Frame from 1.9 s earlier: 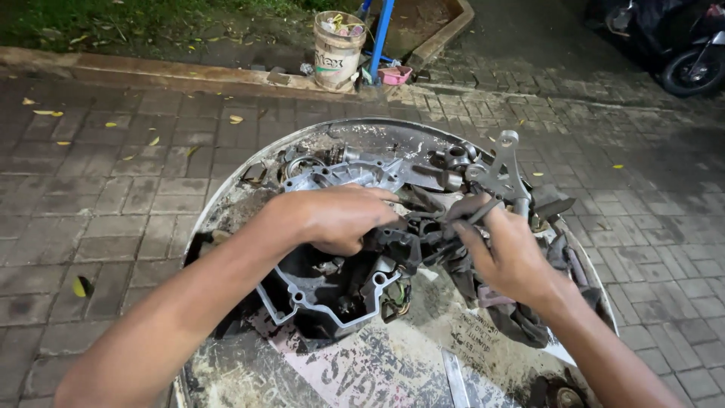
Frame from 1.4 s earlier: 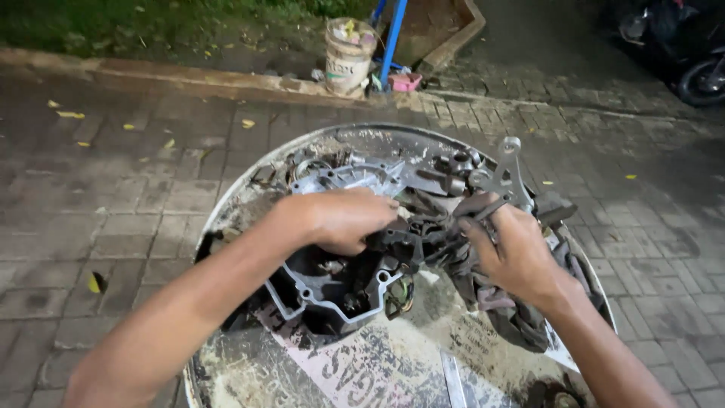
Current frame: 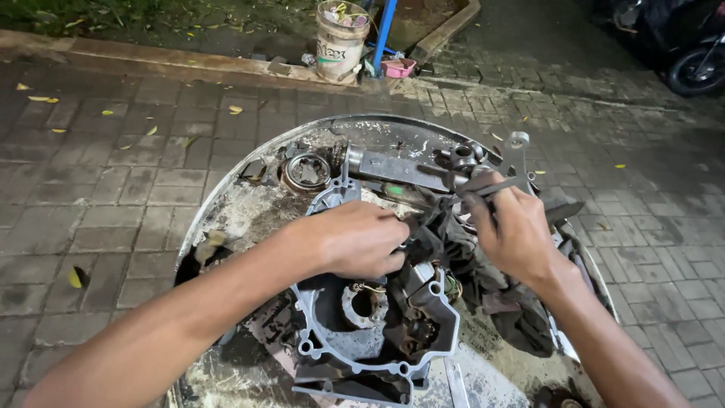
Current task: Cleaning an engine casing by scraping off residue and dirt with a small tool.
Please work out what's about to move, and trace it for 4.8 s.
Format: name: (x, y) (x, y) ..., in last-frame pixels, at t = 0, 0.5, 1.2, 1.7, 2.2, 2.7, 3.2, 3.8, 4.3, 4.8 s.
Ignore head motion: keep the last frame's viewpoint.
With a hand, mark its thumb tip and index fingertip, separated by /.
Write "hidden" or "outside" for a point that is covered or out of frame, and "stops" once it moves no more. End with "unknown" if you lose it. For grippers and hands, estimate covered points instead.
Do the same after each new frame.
thin metal scraping tool: (487, 190) (489, 187) (447, 210) (454, 201) (473, 188) (465, 187) (452, 194) (469, 187) (475, 178) (481, 177)
left hand: (396, 261)/(373, 261) (397, 259)/(372, 259) (400, 258)/(375, 272) (403, 268)/(373, 267) (403, 269)/(376, 273) (400, 270)/(378, 265) (400, 267)/(385, 259) stops
right hand: (468, 206)/(470, 195) (471, 200)/(470, 194) (444, 211)/(444, 207) (440, 210)/(445, 202) (457, 199)/(455, 192) (447, 201)/(451, 189) (438, 206)/(442, 202) (454, 195)/(454, 192) (454, 189)/(462, 186) (459, 187)/(460, 188)

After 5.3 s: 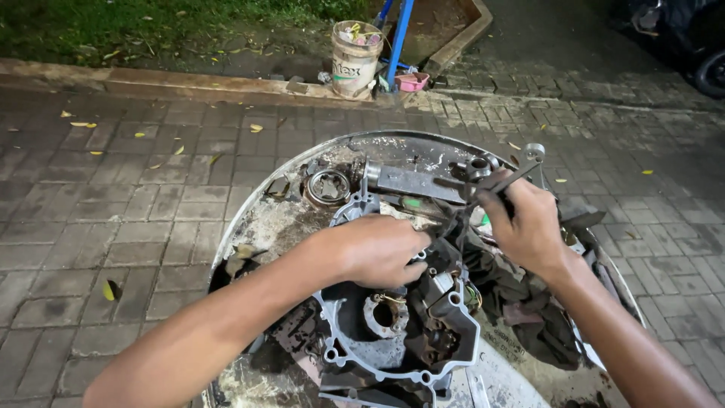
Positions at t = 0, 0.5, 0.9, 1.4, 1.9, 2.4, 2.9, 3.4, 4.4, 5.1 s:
thin metal scraping tool: (502, 185) (490, 194) (524, 196) (506, 194) (490, 187) (474, 207) (491, 197) (475, 205) (473, 214) (488, 198)
right hand: (479, 196)/(483, 193) (469, 200)/(473, 196) (489, 201)/(488, 203) (480, 205)/(481, 207) (470, 203)/(470, 200) (454, 214)/(457, 204) (468, 208)/(469, 199) (457, 216)/(463, 204) (459, 217)/(468, 213) (465, 207)/(470, 201)

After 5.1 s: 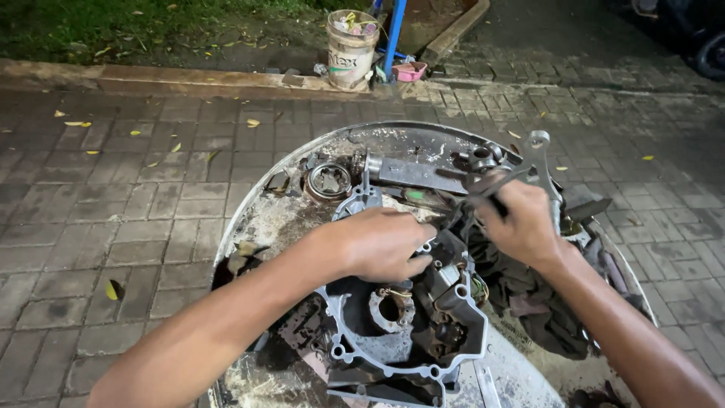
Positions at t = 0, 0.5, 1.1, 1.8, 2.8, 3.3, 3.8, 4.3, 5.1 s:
grey metal engine casing: (400, 303) (400, 302) (398, 304) (398, 302) (415, 330) stops
thin metal scraping tool: (493, 188) (501, 183) (533, 191) (486, 194) (471, 250) (479, 206) (469, 197) (450, 196) (462, 191)
dark grey rag: (521, 283) (524, 284) (513, 279) (514, 277) (518, 299) (503, 285) (501, 287) (507, 288) (496, 283)
left hand: (427, 265)/(415, 254) (427, 263)/(420, 251) (425, 266)/(412, 252) (413, 276)/(392, 275) (412, 292)/(400, 295) (407, 284)/(399, 295) (407, 287)/(400, 296) (405, 278)/(397, 286) (411, 282)/(406, 273)
right hand: (469, 198)/(474, 192) (479, 187)/(484, 188) (499, 196)/(495, 198) (476, 216)/(475, 208) (449, 245)/(442, 234) (453, 215)/(450, 206) (446, 211)/(446, 198) (435, 215)/(436, 208) (446, 209)/(440, 204)

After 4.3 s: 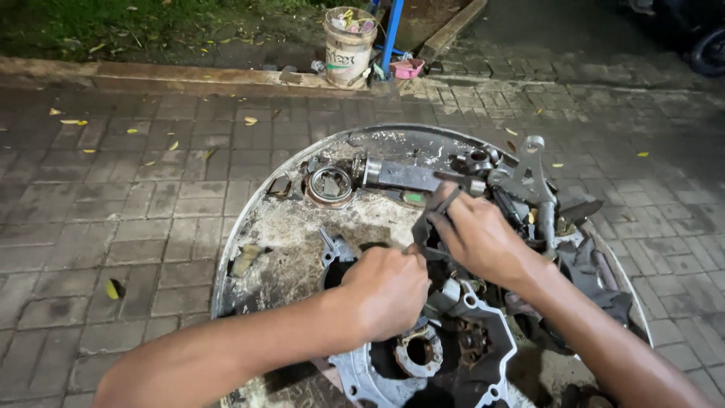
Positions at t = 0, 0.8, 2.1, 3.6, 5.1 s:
thin metal scraping tool: (449, 201) (460, 195) (481, 204) (465, 204) (490, 201)
left hand: (406, 279)/(398, 287) (411, 283)/(406, 275) (404, 290)/(395, 304) (426, 284)/(400, 286) (416, 299)/(386, 291)
right hand: (434, 218)/(434, 212) (444, 212)/(438, 207) (459, 215)/(455, 210) (451, 214)/(439, 211) (462, 213)/(456, 211)

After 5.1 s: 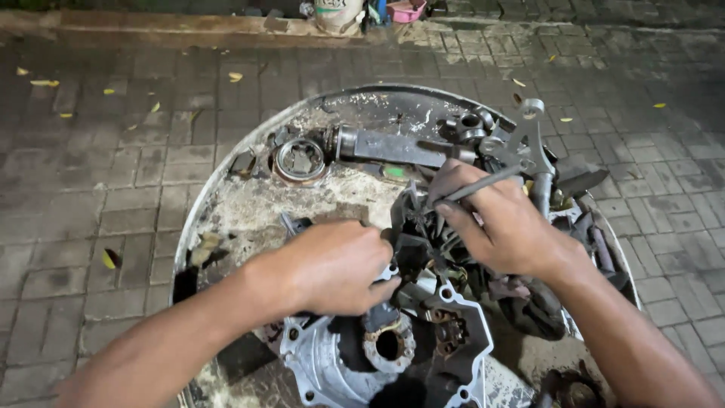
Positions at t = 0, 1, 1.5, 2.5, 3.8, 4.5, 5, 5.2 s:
grey metal engine casing: (387, 323) (382, 350) (378, 332) (385, 345) (381, 364) (382, 358) (382, 367) (382, 374)
thin metal scraping tool: (473, 187) (458, 226) (468, 197) (506, 223) (457, 228) (461, 228) (456, 223) (433, 242)
dark grey rag: (487, 272) (493, 311) (486, 300) (486, 300) (486, 300) (486, 300) (486, 300) hidden
left hand: (387, 297)/(357, 284) (411, 323)/(357, 293) (381, 201)/(364, 192) (359, 229)/(352, 218) (378, 224)/(380, 206) (374, 223)/(391, 203) (373, 226)/(382, 205) (370, 237)/(380, 213)
right hand: (440, 201)/(434, 198) (427, 245)/(418, 228) (432, 209)/(450, 210) (504, 224)/(487, 222) (430, 220)/(417, 212) (436, 224)/(425, 229) (427, 220)/(421, 225) (417, 234)/(411, 240)

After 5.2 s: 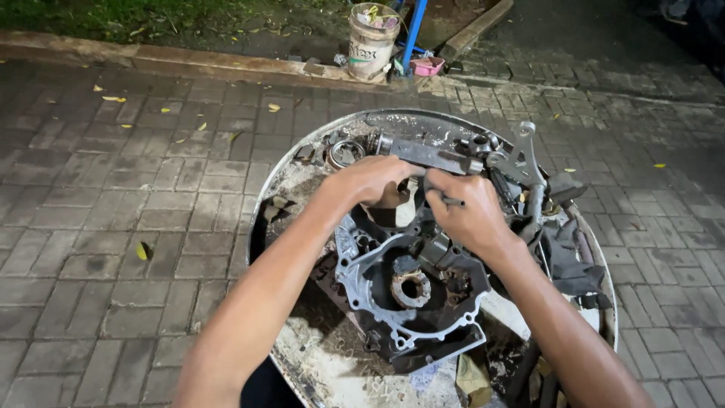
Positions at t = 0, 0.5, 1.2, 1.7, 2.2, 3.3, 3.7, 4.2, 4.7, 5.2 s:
thin metal scraping tool: (447, 199) (460, 186) (469, 177) (452, 193) (462, 183) (482, 195) (456, 183) (468, 176) (449, 180) (446, 177)
left hand: (402, 201)/(408, 190) (404, 199)/(411, 189) (401, 201)/(417, 189) (404, 204)/(417, 191) (393, 198)/(419, 184) (402, 206)/(419, 193) (404, 205)/(412, 193) (406, 209)/(406, 197) (416, 191)/(426, 177) (412, 213)/(400, 204)
right hand: (437, 193)/(432, 197) (445, 184)/(432, 180) (451, 176)/(441, 178) (439, 185)/(428, 191) (446, 177)/(433, 177) (456, 196)/(446, 202) (439, 186)/(432, 181) (445, 177)/(439, 181) (438, 171)/(434, 173) (428, 169)/(433, 183)

